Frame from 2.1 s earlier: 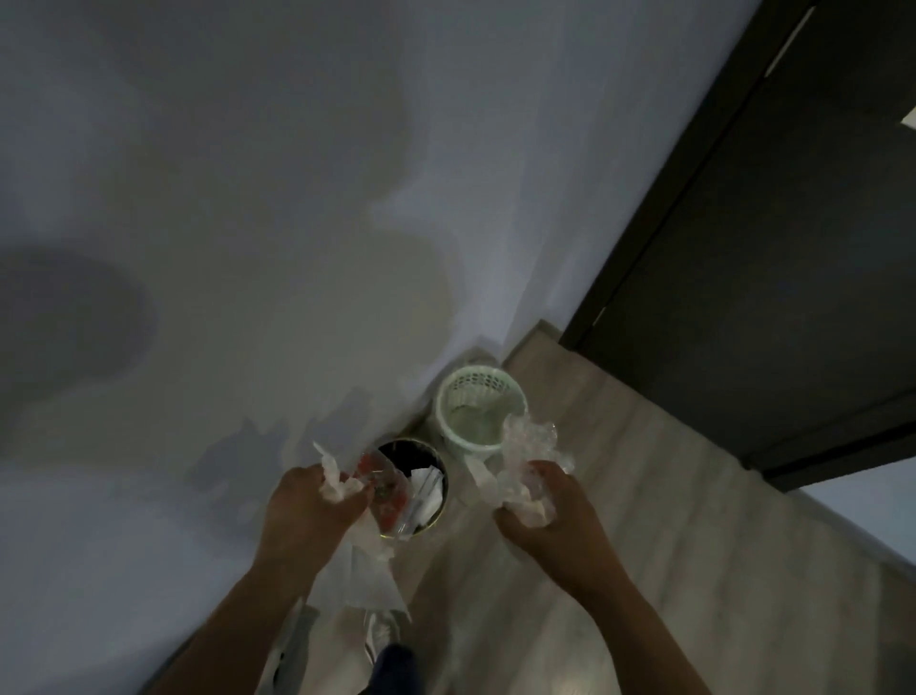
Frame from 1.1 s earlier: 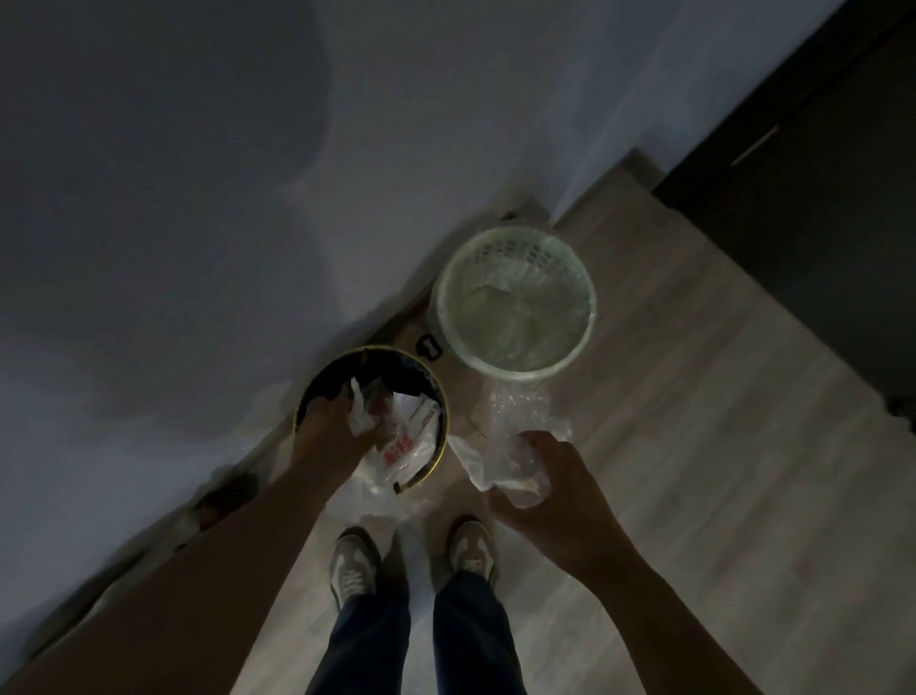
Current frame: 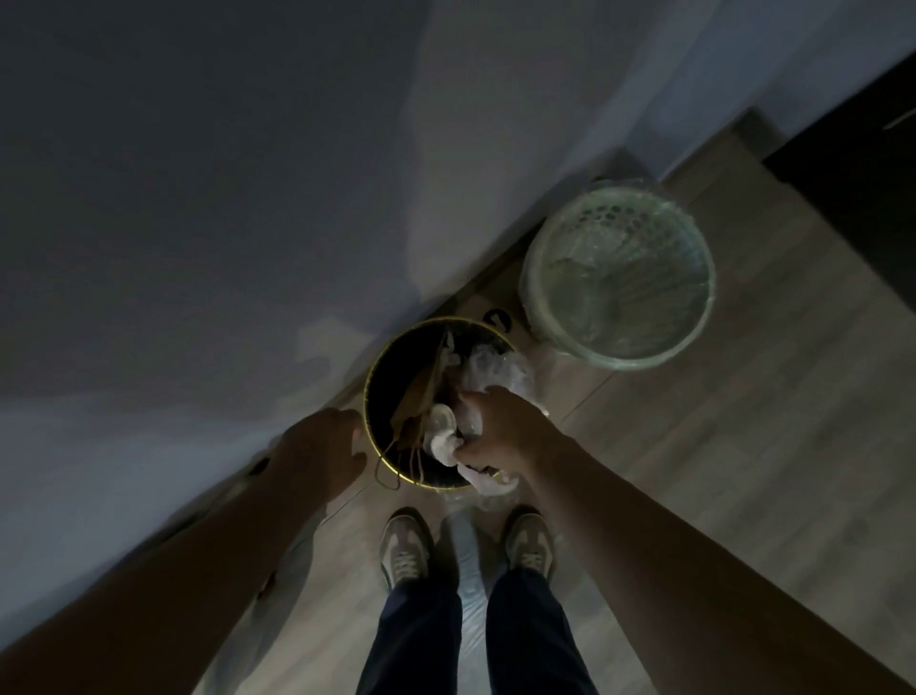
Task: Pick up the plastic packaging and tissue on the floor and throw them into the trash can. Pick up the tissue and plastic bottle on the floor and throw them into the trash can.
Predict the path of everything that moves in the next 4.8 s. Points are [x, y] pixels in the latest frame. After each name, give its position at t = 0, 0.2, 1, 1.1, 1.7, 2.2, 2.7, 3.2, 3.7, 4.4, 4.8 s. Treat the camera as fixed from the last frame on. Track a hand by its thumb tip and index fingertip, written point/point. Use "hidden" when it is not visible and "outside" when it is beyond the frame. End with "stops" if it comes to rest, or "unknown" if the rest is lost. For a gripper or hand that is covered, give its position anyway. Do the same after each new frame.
crumpled clear plastic wrap with tissue: [479, 408] [476, 410] [469, 476] [469, 476] [469, 476] [471, 431] [479, 407] [479, 407] [479, 407] hidden hidden
left hand: [366, 447]/[361, 425] [370, 448]/[364, 424] [299, 503]/[312, 429] [296, 568]/[303, 475] [389, 531]/[384, 501] [389, 513]/[385, 485] [375, 506]/[373, 473] [330, 648]/[324, 556] unknown
right hand: [457, 451]/[462, 396] [472, 452]/[467, 407] [565, 529]/[551, 464] [581, 565]/[569, 496] [502, 522]/[504, 493] [477, 508]/[485, 490] [472, 501]/[466, 456] [533, 592]/[509, 498] unknown

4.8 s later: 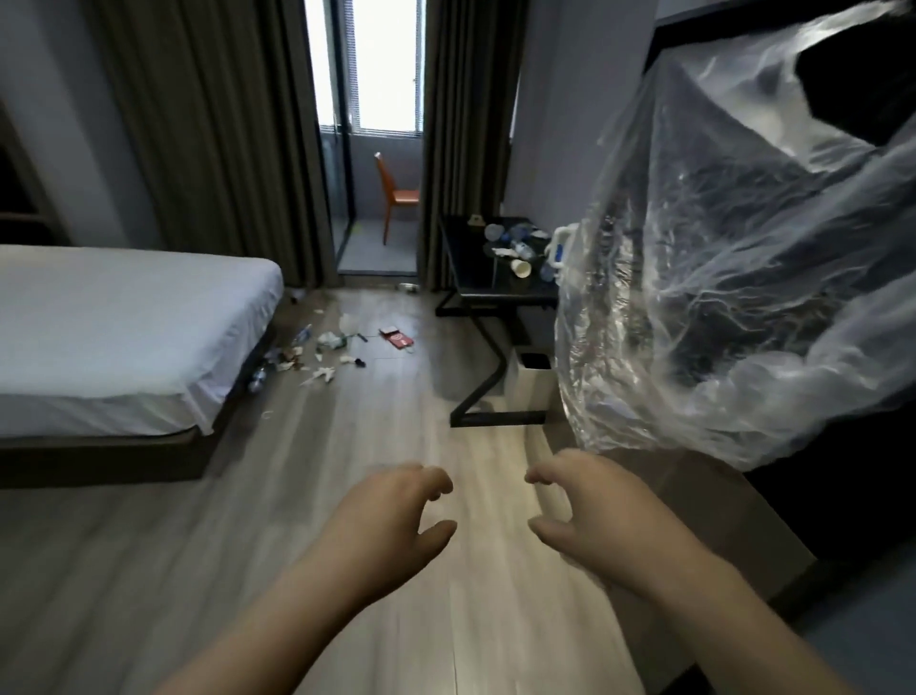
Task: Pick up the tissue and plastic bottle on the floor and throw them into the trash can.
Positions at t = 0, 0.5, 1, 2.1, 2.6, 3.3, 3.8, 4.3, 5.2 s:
left hand: [463, 512]/[463, 477] [420, 370]/[414, 355] [345, 312]/[342, 305] [322, 246]/[319, 246] [302, 228]/[302, 228] [330, 227]/[328, 228] [330, 266]/[325, 267] [331, 338]/[324, 338] [331, 372]/[324, 362]
right hand: [525, 509]/[514, 466] [463, 352]/[451, 333] [385, 300]/[379, 290] [350, 243]/[346, 241] [332, 233]/[331, 233] [354, 227]/[354, 228] [356, 259]/[356, 259] [354, 328]/[353, 328] [355, 362]/[352, 355]

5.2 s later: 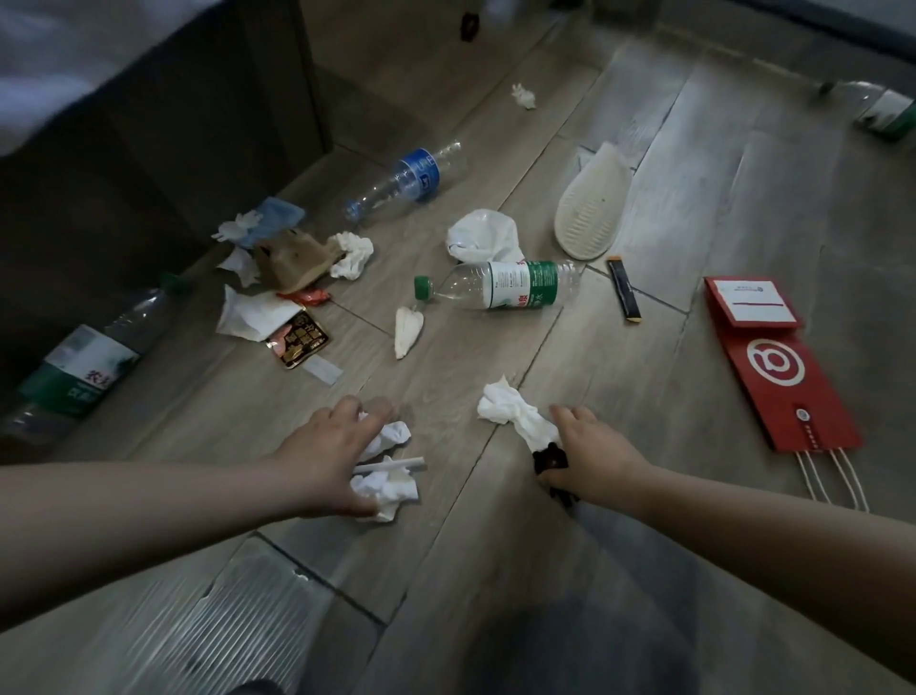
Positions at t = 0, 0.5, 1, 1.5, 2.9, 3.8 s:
bunch of white tissues with a straw: [385, 470] [387, 459] [398, 406] [411, 381] [417, 358] [394, 370]
green-capped plastic water bottle: [504, 285] [504, 285] [504, 285] [502, 289] [517, 325] [504, 334]
long crumpled white tissue: [515, 413] [498, 404] [490, 358] [490, 358] [484, 349] [465, 350]
small dark brown figurine: [554, 470] [537, 456] [530, 380] [530, 380] [532, 394] [509, 403]
left hand: [387, 506]/[397, 403] [382, 482]/[392, 408] [399, 422]/[406, 352] [407, 401]/[427, 309] [422, 379]/[423, 326] [395, 394]/[400, 339]
right hand: [538, 474]/[545, 406] [522, 429]/[529, 409] [516, 377]/[497, 272] [513, 366]/[513, 261] [510, 385]/[539, 300] [495, 401]/[518, 317]

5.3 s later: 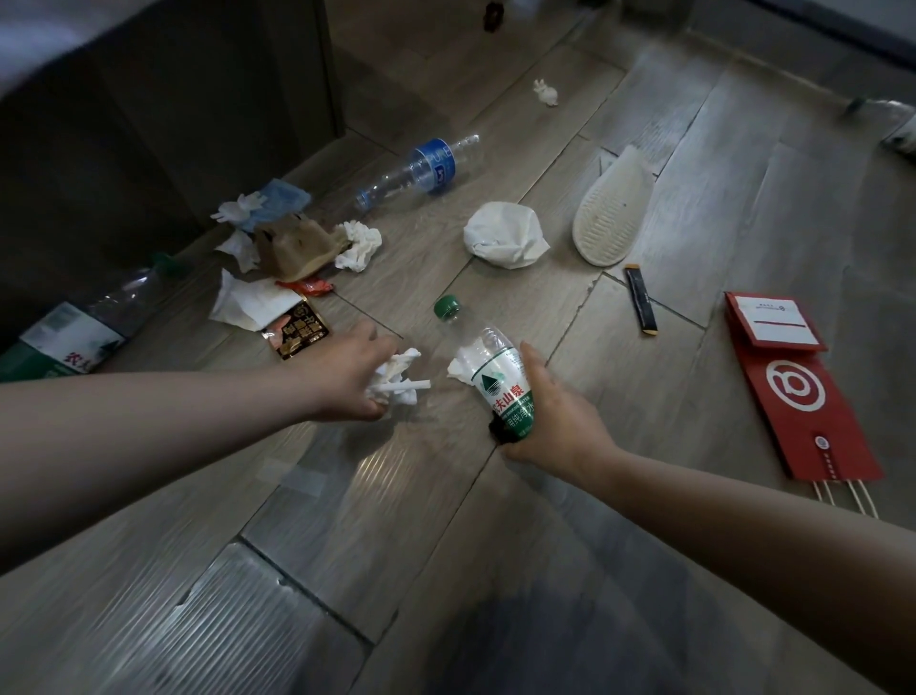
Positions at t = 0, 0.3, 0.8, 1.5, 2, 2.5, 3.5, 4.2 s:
bunch of white tissues with a straw: [396, 378] [392, 379] [394, 378] [396, 382] [405, 348] [437, 312] hidden hidden
green-capped plastic water bottle: [494, 373] [495, 373] [493, 375] [476, 380] [539, 311] [674, 262] hidden hidden
long crumpled white tissue: [467, 364] [465, 364] [462, 364] [455, 367] [519, 324] [611, 262] hidden hidden
small dark brown figurine: [502, 428] [503, 426] [485, 442] [476, 431] [519, 362] [618, 311] hidden hidden
left hand: [391, 405]/[400, 350] [387, 405]/[396, 352] [388, 405]/[396, 351] [388, 408]/[400, 349] [419, 380]/[406, 328] [481, 314]/[437, 303] unknown
right hand: [494, 445]/[525, 334] [507, 451]/[520, 340] [484, 467]/[519, 352] [474, 456]/[507, 356] [525, 399]/[555, 294] [610, 335]/[663, 272] unknown

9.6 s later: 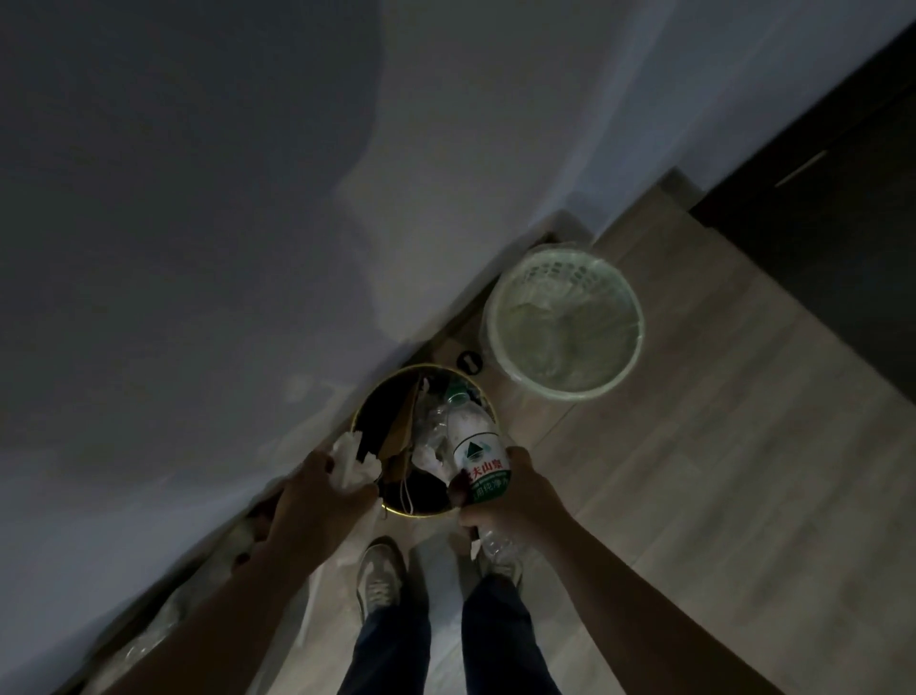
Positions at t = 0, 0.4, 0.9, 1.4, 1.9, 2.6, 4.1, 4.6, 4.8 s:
bunch of white tissues with a straw: [353, 466] [361, 457] [359, 458] [382, 431] [402, 413] stops
green-capped plastic water bottle: [478, 456] [457, 448] [458, 443] [478, 438] [541, 412] [562, 342] stops
long crumpled white tissue: hidden hidden hidden [456, 477] [511, 474] [511, 474] [534, 526] [473, 469] [466, 456]
small dark brown figurine: [461, 490] [438, 468] [437, 458] hidden hidden hidden hidden hidden hidden
left hand: [375, 483]/[344, 473] [385, 468]/[363, 466] [381, 468]/[355, 463] [414, 435]/[374, 424] [436, 427]/[405, 419] [489, 439]/[489, 437] [539, 507]/[533, 496] [491, 491]/[481, 484] [465, 497]/[446, 501]
right hand: [463, 516]/[495, 460] [433, 486]/[469, 450] [433, 475]/[466, 444] [448, 467]/[486, 434] [512, 445]/[541, 421] [592, 417]/[616, 406] [586, 559]/[597, 544] [601, 540]/[610, 511] [603, 549]/[609, 514]

